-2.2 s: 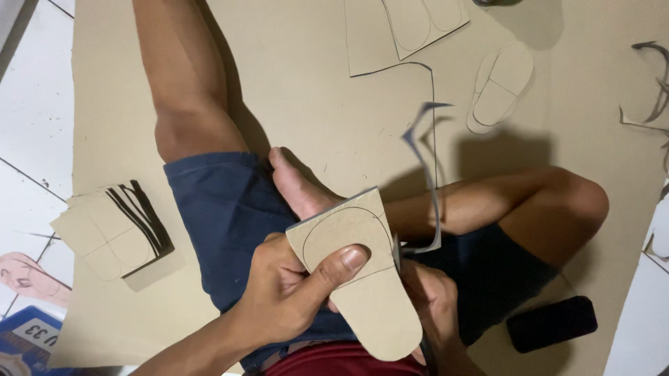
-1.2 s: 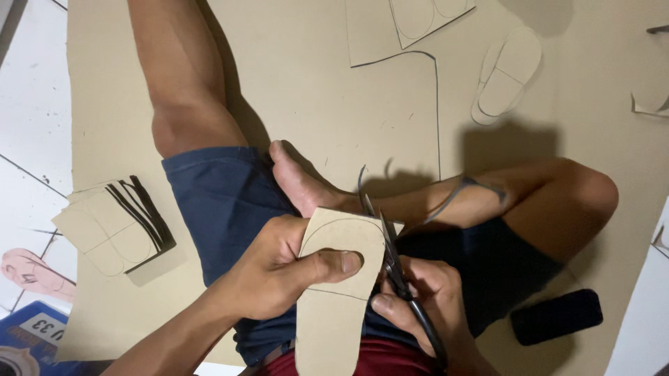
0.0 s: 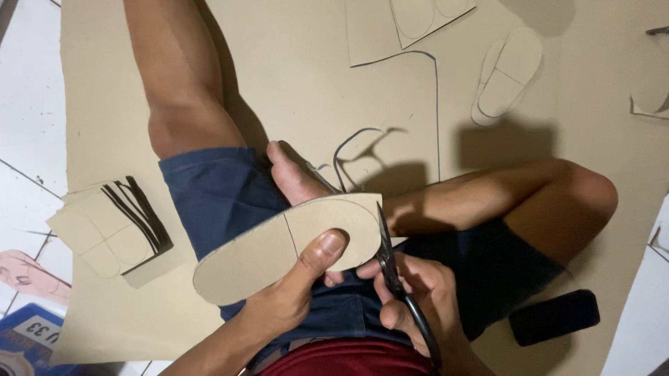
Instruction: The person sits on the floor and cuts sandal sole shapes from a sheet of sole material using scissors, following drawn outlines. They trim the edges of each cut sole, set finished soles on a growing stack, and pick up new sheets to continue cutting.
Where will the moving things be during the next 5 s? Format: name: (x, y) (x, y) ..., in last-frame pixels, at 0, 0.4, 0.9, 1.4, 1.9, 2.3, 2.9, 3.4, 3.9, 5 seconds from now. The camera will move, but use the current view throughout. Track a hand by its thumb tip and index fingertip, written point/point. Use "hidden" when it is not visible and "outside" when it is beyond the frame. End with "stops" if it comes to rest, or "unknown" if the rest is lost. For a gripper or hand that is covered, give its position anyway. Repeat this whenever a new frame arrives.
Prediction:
black-handled scissors: (391, 272) (389, 271) (392, 279) (391, 285) (413, 273) (401, 234) (432, 221) (437, 219) (418, 226) (557, 136)
tan and grey sandal sole: (290, 247) (285, 240) (290, 245) (289, 230) (293, 234) (379, 235) (372, 196) (376, 194) (386, 206) (532, 79)
thin offcut strip: (347, 146) (366, 132) (386, 152) (380, 171) (372, 133) stops
left hand: (330, 232)/(353, 208) (330, 239)/(344, 229) (330, 250)/(349, 234) (324, 254)/(327, 237) (318, 268)/(336, 240) (360, 239)/(368, 199) (365, 208)/(372, 186) (367, 204)/(375, 184) (386, 192)/(393, 172) (375, 194)/(374, 166)
right hand: (388, 317)/(367, 271) (387, 320)/(370, 278) (393, 327)/(374, 271) (390, 340)/(384, 301) (387, 301)/(394, 296) (392, 246)/(363, 240) (405, 233)/(394, 229) (402, 226)/(392, 212) (394, 231)/(378, 234) (534, 144)/(525, 151)

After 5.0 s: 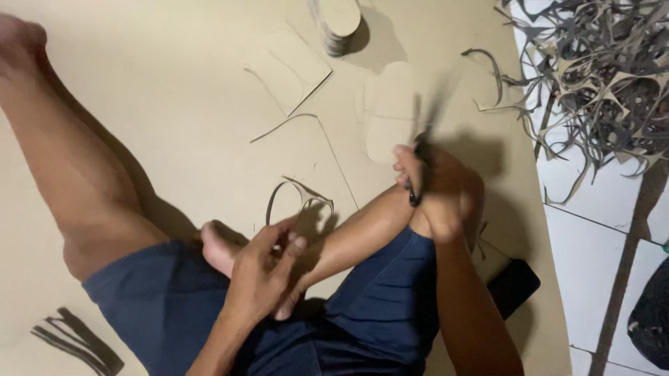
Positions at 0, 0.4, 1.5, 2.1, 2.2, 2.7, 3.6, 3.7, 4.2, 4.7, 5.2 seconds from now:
black-handled scissors: (421, 151) (472, 167) (307, 221) (258, 277) (260, 286) (270, 293) (306, 295) (310, 303) (323, 296) (326, 296) (320, 296)
tan and grey sandal sole: (393, 113) (374, 107) stops
tan and grey sole piece with drawn outline: outside outside outside outside (39, 286) (148, 243) (184, 274) (198, 285) (220, 291) (233, 308) (243, 325)
tan and grey half sheet of sole material: hidden hidden hidden hidden hidden (203, 187) (236, 215) (250, 219) (269, 236) (273, 233) (290, 249)
left hand: (297, 245)/(290, 220) (304, 229)/(300, 215) (53, 372)/outside outside (130, 287)/(144, 279) (192, 269)/(227, 275) (207, 284)/(235, 302) (223, 293)/(248, 311) (225, 286)/(248, 308) (209, 281)/(235, 284) (228, 284)/(247, 297)
right hand: (407, 162)/(406, 169) (459, 158)/(440, 158) (302, 243)/(300, 241) (262, 285)/(266, 294) (266, 308)/(263, 298) (272, 325)/(248, 299) (289, 320)/(288, 303) (281, 318)/(277, 300) (313, 325)/(313, 318) (305, 313)/(302, 293) (308, 319)/(307, 308)

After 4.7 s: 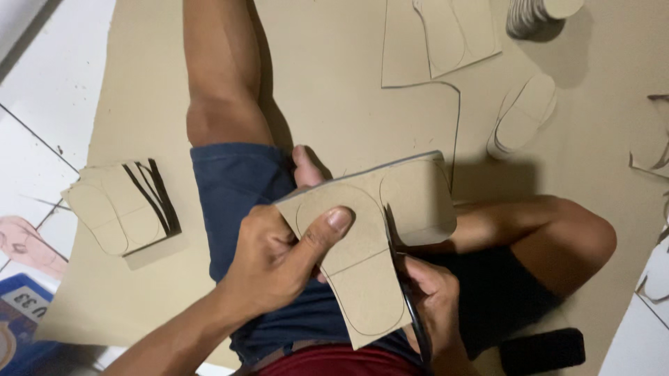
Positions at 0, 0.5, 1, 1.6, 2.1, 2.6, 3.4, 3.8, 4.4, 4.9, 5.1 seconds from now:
black-handled scissors: (403, 280) (397, 276) (396, 281) (386, 284) (397, 270) (397, 274) (399, 280) (403, 283) (398, 277) (395, 288) (398, 291)
tan and grey sole piece with drawn outline: (353, 256) (350, 276) (347, 297) (308, 285) (311, 252) (309, 255) (303, 242) (305, 226) (320, 197) (333, 212) (347, 225)
tan and grey half sheet of sole material: (418, 201) (421, 225) (424, 240) (395, 253) hidden hidden (372, 192) (379, 204) (388, 188) (382, 202) (394, 208)
left hand: (337, 217)/(349, 230) (346, 227)/(350, 247) (353, 248)/(361, 256) (343, 238)/(355, 243) (351, 243)/(362, 211) (355, 243)/(366, 211) (347, 245)/(365, 229) (348, 246)/(358, 227) (325, 206)/(335, 205) (334, 220)/(349, 219) (346, 230)/(362, 226)
right hand: (379, 285)/(377, 263) (379, 292)/(376, 280) (377, 300)/(374, 281) (371, 316)/(375, 302) (384, 314)/(372, 263) (388, 318)/(373, 284) (396, 324)/(375, 286) (403, 325)/(373, 275) (390, 325)/(375, 279) (385, 337)/(383, 305) (392, 339)/(391, 310)

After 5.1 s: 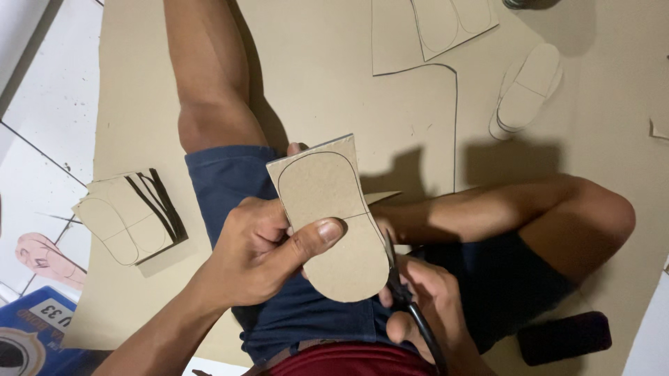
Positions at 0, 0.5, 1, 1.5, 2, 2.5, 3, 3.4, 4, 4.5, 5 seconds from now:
black-handled scissors: (397, 284) (405, 293) (411, 297) (409, 297) (407, 298) (401, 291) (396, 286) (398, 271) (402, 279) (398, 278) (398, 283)
tan and grey sole piece with drawn outline: (332, 221) (352, 250) (357, 266) (379, 298) (368, 305) (341, 309) (293, 282) (306, 262) (304, 258) (294, 234) (297, 219)
tan and grey half sheet of sole material: (380, 201) (387, 196) (394, 191) (376, 198) (372, 204) (368, 202) (374, 203) (385, 196) (376, 203) (381, 202) (384, 200)
left hand: (331, 226)/(350, 221) (348, 248)/(361, 253) (349, 234)/(363, 224) (369, 259)/(384, 253) (366, 265)/(382, 270) (363, 270)/(376, 275) (350, 260)/(336, 250) (355, 236)/(385, 230) (352, 244)/(368, 232) (347, 244)/(354, 237) (346, 248)/(346, 242)
right hand: (390, 333)/(393, 303) (379, 300)/(374, 270) (382, 305)/(384, 289) (394, 289)/(383, 275) (385, 298)/(380, 272) (379, 310)/(375, 277) (375, 319)/(376, 294) (385, 307)/(377, 262) (399, 318)/(380, 269) (397, 320)/(373, 270) (398, 333)/(379, 287)

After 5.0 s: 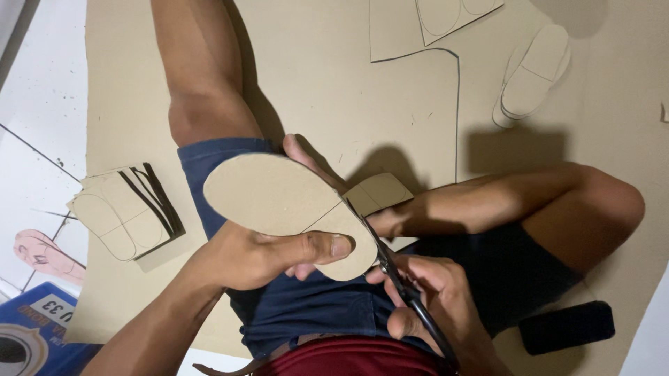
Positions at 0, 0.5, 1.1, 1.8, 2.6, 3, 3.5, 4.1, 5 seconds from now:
black-handled scissors: (396, 277) (413, 262) (419, 233) (415, 257) (437, 210) (440, 205) (457, 202) (430, 209) (424, 204)
tan and grey sole piece with drawn outline: (291, 213) (295, 207) (369, 194) (369, 198) (376, 187) (418, 210) (395, 192) (397, 198) (378, 177)
tan and grey half sheet of sole material: (376, 194) (375, 186) (361, 151) stops
left hand: (342, 243)/(342, 237) (343, 204)/(350, 198) (356, 200)/(370, 176) (354, 204)/(367, 178) (368, 194)/(388, 171) (402, 220)/(405, 158) (372, 199)/(381, 163) (398, 202)/(407, 179) (375, 181)/(389, 171)
right hand: (396, 328)/(378, 280) (389, 287)/(385, 277) (398, 249)/(393, 247) (386, 249)/(386, 241) (436, 218)/(414, 226) (427, 214)/(397, 211) (422, 215)/(417, 208) (403, 209)/(387, 211) (410, 210)/(394, 224)

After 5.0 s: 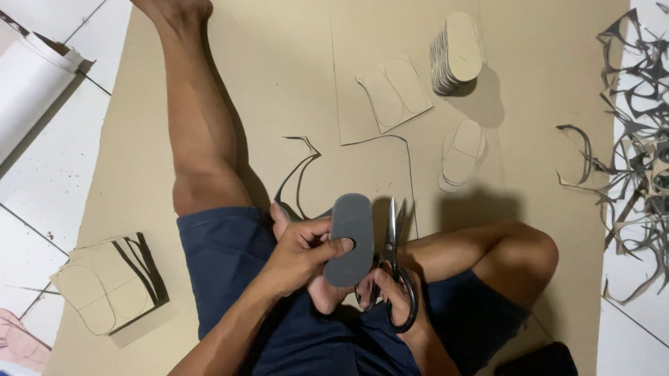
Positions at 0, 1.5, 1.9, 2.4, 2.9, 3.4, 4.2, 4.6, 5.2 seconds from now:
black-handled scissors: (391, 263) (384, 277) (386, 281) (385, 281) (392, 286) (417, 277) (459, 200) (394, 196) (412, 211)
tan and grey sole piece with drawn outline: (350, 240) (307, 248) (309, 255) (307, 241) (306, 232) (386, 266) (464, 149) stops
tan and grey half sheet of sole material: (314, 219) (314, 219) (314, 219) (314, 219) (314, 219) (314, 219) (346, 220) (348, 214) (348, 228)
left hand: (348, 244)/(359, 235) (338, 254)/(336, 235) (338, 257)/(286, 209) (334, 251)/(333, 235) (331, 252)/(329, 238) (371, 269)/(364, 240) (328, 223)/(325, 192) (344, 214)/(354, 198) (350, 224)/(356, 210)
right hand: (379, 268)/(367, 283) (351, 300)/(379, 260) (348, 300)/(379, 271) (354, 307)/(383, 286) (367, 315)/(385, 293) (385, 303)/(379, 285) (437, 199)/(437, 210) (376, 196)/(385, 201) (376, 216)/(378, 215)

